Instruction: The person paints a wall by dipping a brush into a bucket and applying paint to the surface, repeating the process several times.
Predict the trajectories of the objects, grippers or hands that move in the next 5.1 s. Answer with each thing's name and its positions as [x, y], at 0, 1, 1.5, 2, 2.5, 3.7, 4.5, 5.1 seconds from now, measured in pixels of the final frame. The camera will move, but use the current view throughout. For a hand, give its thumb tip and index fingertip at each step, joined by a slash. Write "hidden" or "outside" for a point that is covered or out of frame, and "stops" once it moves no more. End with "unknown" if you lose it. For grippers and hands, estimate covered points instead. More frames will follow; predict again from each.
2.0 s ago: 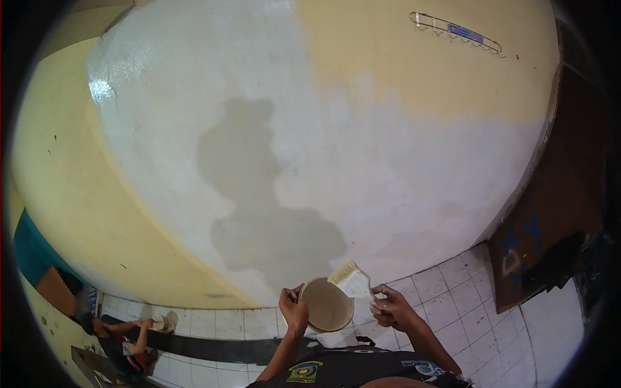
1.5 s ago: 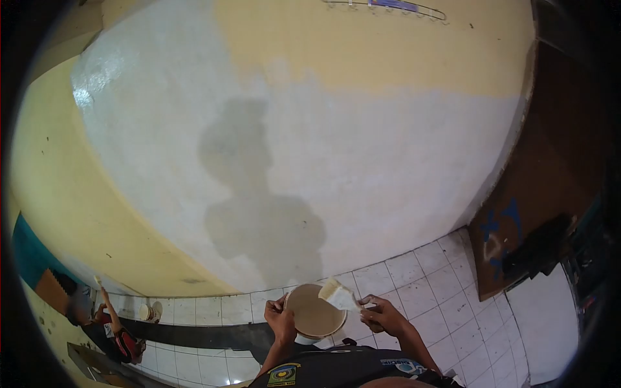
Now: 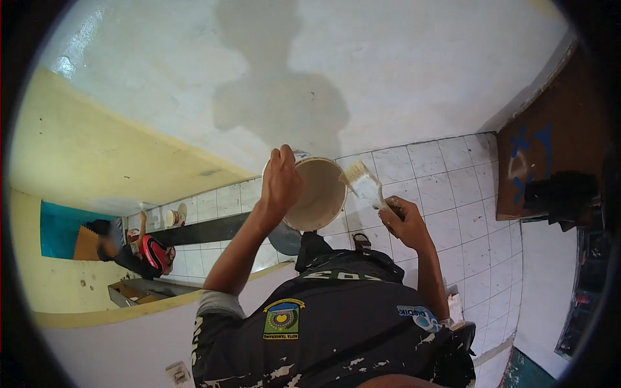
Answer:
white paint bucket: [312, 194] [337, 187] [341, 196] [343, 202] [336, 198] [323, 182] [241, 141] [196, 138]
wide paintbrush: [369, 188] [335, 176] [334, 171] [319, 195] [321, 192] [362, 184] outside hidden
left hand: [288, 171]/[291, 159] [303, 174]/[295, 173] [305, 185]/[296, 183] [301, 189]/[293, 186] [297, 185]/[286, 186] [289, 177]/[281, 181] [219, 145]/[214, 150] [180, 142]/[178, 147]
right hand: [382, 212]/[380, 211] [347, 194]/[341, 180] [339, 191]/[336, 180] [324, 200]/[320, 193] [342, 208]/[337, 201] [387, 198]/[378, 197] [211, 8]/[214, 2] unknown

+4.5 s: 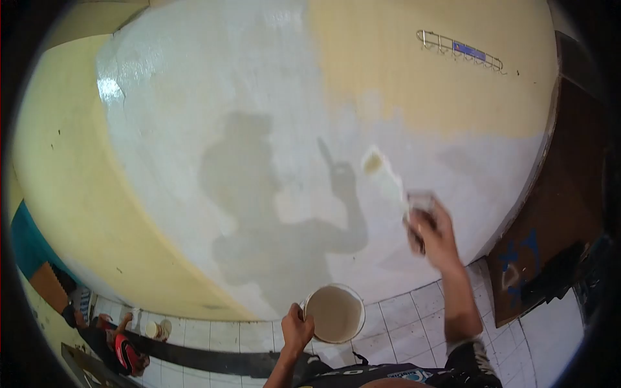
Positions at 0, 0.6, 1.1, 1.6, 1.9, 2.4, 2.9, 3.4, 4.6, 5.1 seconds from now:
white paint bucket: [334, 313] [268, 299] [268, 291] [270, 287] [268, 289] [265, 292] [265, 292] [269, 296] stops
wide paintbrush: [390, 182] outside outside outside outside [286, 19] [308, 58] [312, 76] [309, 53] [315, 79]
left hand: [307, 314]/[301, 318] [246, 296]/[241, 300] [245, 290]/[240, 294] [247, 286]/[243, 289] [247, 289]/[243, 291] [243, 291]/[239, 294] [243, 292]/[238, 294] [247, 296]/[242, 297] stops
right hand: [411, 215]/[407, 205] outside outside outside outside outside [326, 65]/[329, 56] [324, 97]/[326, 90] [321, 73]/[323, 62] [332, 68]/[334, 67]

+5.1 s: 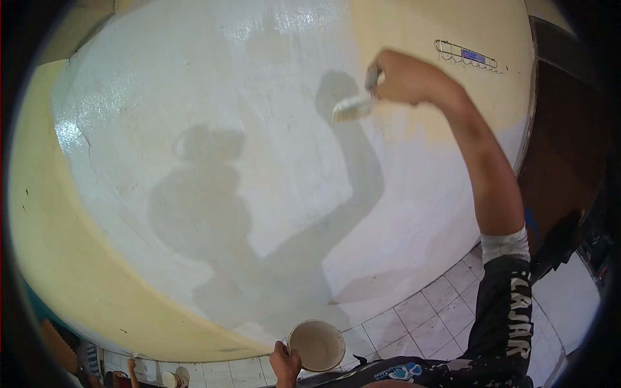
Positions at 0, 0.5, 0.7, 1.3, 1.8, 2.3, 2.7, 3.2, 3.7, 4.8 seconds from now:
white paint bucket: [316, 345] [316, 347] [315, 347] [322, 343] [324, 342] [322, 344] [326, 343] [327, 345] [335, 354] [464, 341]
wide paintbrush: [357, 105] [351, 77] [348, 66] [378, 114] [369, 104] [390, 151] [391, 177] [391, 205] [368, 331] [491, 319]

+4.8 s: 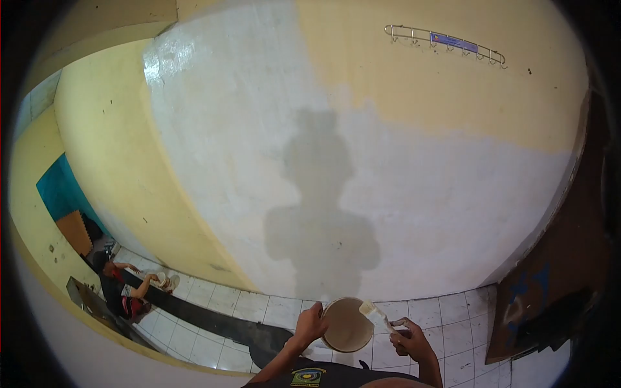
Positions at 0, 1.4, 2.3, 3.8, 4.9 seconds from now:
white paint bucket: [347, 325] [238, 269] [224, 253] [270, 289] [362, 329]
wide paintbrush: [378, 318] hidden hidden [320, 269] [363, 332]
left hand: [326, 316]/[319, 314] [224, 263]/[222, 261] [214, 245]/[210, 249] [251, 285]/[246, 284] [348, 319]/[346, 315]
right hand: [391, 337]/[392, 329] [240, 3]/outside [228, 11]/[235, 1] [329, 282]/[329, 278] [372, 346]/[367, 341]

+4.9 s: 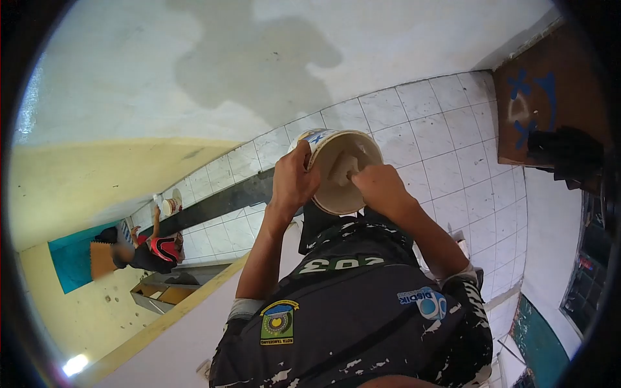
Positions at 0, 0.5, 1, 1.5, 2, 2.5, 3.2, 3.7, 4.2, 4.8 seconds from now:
white paint bucket: [340, 171] [348, 182] [349, 179] [356, 165] [314, 148] [220, 137] [188, 129] [191, 125] [200, 123] hidden
wide paintbrush: [345, 168] [345, 172] [377, 185] [398, 172] outside hidden hidden hidden hidden hidden
left hand: [313, 163]/[306, 159] [324, 176]/[318, 170] [314, 174]/[306, 176] [316, 162]/[308, 164] [278, 146]/[269, 148] [202, 140]/[197, 141] [174, 137]/[173, 140] [175, 131]/[175, 136] [183, 130]/[182, 134] unknown
right hand: [365, 187]/[355, 179] [360, 188]/[357, 186] [404, 199]/[398, 197] [420, 190]/[406, 193] outside unknown

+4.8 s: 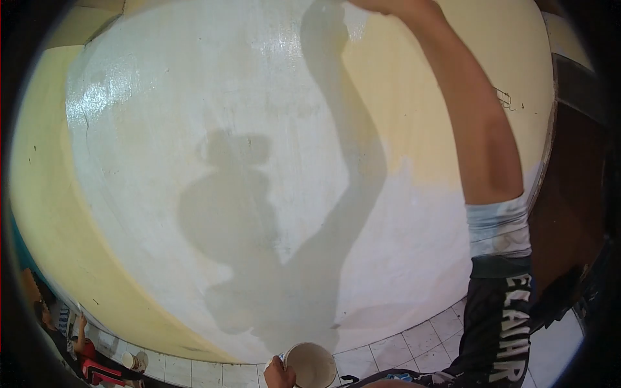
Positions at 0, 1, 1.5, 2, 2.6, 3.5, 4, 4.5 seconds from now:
white paint bucket: hidden [316, 365] [304, 365] [296, 373] [292, 378] [297, 385] [300, 384] [298, 380]
wide paintbrush: hidden [359, 133] [357, 150] [357, 185] [356, 223] [345, 155] [371, 94] hidden

